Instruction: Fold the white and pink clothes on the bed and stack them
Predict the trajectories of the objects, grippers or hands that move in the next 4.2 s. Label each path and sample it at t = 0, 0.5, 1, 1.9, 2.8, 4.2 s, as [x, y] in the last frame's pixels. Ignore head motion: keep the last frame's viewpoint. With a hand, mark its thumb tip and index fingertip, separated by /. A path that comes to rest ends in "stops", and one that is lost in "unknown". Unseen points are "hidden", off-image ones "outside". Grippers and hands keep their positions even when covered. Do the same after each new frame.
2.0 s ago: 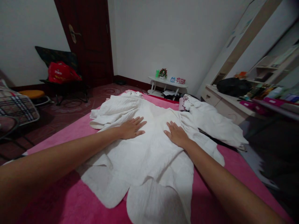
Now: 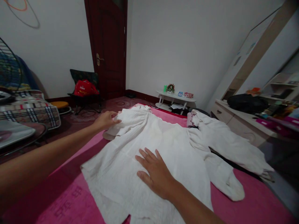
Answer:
white buttoned blouse: [161, 159] [164, 159] [163, 160] [167, 158] [157, 169] [170, 161]
left hand: [121, 121]/[117, 117] [116, 135]/[109, 136] [114, 138]/[110, 134] [154, 103]/[152, 101] [113, 165]/[113, 161] [167, 152]/[164, 138]

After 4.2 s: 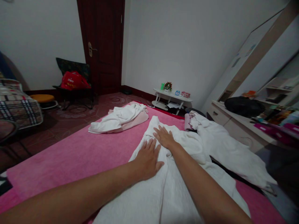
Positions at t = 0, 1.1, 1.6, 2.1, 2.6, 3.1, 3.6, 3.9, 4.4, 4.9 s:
white buttoned blouse: [166, 171] [158, 168] [157, 170] [163, 175] [166, 177] [163, 176] [161, 175] [158, 177] stops
left hand: [164, 162]/[161, 144] [149, 136]/[150, 134] [141, 135]/[145, 136] [161, 160]/[161, 144] [158, 159]/[168, 159] [146, 133]/[150, 133] [154, 148]/[158, 141] [155, 146]/[157, 140] [151, 135]/[153, 136] [151, 135]/[152, 137]
right hand: [155, 132]/[155, 127] [156, 131]/[156, 132] [157, 139]/[152, 140] [178, 147]/[173, 141] [198, 146]/[200, 149] [172, 133]/[170, 132] [168, 136]/[166, 135] [166, 147]/[164, 146] [163, 153]/[161, 155] [163, 157]/[164, 157]

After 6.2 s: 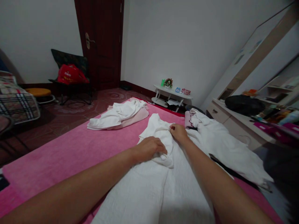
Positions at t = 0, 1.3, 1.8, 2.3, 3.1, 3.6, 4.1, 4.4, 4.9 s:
white buttoned blouse: [161, 171] [161, 178] [165, 181] [164, 181] [156, 182] [154, 182] [156, 181] [157, 177] [154, 167]
left hand: [159, 153]/[167, 155] [160, 152]/[163, 151] [160, 154]/[164, 154] [159, 154]/[164, 154] [163, 147]/[162, 127] [158, 135]/[158, 129] [163, 120]/[164, 118] [138, 132]/[145, 131] [135, 136]/[141, 136]
right hand: [172, 130]/[170, 129] [161, 149]/[159, 138] [219, 169]/[222, 162] [229, 173]/[227, 171] [190, 218]/[189, 185] outside/[173, 200] outside [184, 169]/[179, 164] [164, 130]/[167, 125]

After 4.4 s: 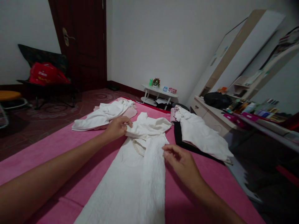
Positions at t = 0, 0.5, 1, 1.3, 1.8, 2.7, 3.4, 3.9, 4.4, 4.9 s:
white buttoned blouse: [143, 165] [141, 159] [141, 160] [141, 161] [145, 168] [144, 166] [140, 167] [138, 170] [137, 171] [148, 136]
left hand: [124, 129]/[131, 128] [122, 133]/[128, 133] [125, 128]/[128, 127] [137, 134]/[143, 134] [147, 154]/[150, 158] [148, 155]/[152, 136] [131, 145]/[138, 144] [119, 156]/[132, 155] [121, 169]/[131, 166] [137, 133]/[135, 137]
right hand: [164, 154]/[161, 151] [150, 126]/[153, 121] [152, 127]/[154, 122] [158, 125]/[160, 120] [169, 124]/[164, 123] [163, 130]/[159, 124] [164, 163]/[151, 156] [157, 177]/[145, 172] [156, 175]/[149, 172] [164, 134]/[161, 137]

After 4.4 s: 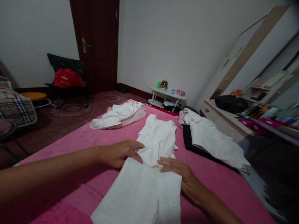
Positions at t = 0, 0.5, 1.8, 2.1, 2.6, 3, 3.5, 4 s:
white buttoned blouse: [149, 169] [158, 137] [157, 140] [158, 140] [158, 140] [182, 108] [161, 136] [161, 137]
left hand: [135, 166]/[144, 164] [148, 134]/[146, 138] [148, 127]/[143, 119] [152, 122]/[151, 115] [150, 126]/[145, 118] [165, 103]/[159, 89] [133, 131]/[139, 134] [149, 132]/[143, 124]
right hand: [167, 176]/[161, 172] [174, 136]/[172, 140] [171, 132]/[179, 124] [177, 130]/[176, 127] [173, 132]/[178, 127] [197, 116]/[207, 108] [181, 144]/[176, 144] [170, 139]/[179, 130]

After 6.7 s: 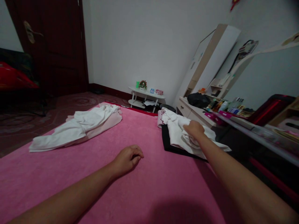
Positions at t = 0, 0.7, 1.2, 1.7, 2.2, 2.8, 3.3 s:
white buttoned blouse: [199, 134] [191, 133] [191, 133] [186, 130] stops
crumpled white garment: [77, 126] [77, 126] [77, 126] [77, 126] [77, 126] [80, 122] [73, 120]
left hand: [138, 158]/[144, 159] [138, 158]/[144, 159] [138, 158]/[144, 159] [136, 157]/[143, 157] [111, 130]/[112, 124] [80, 121]/[75, 119] [98, 111]/[102, 111]
right hand: [184, 126]/[188, 125] [174, 122]/[175, 121] [182, 124]/[182, 123] [146, 138]/[144, 131] [139, 145]/[138, 139] stops

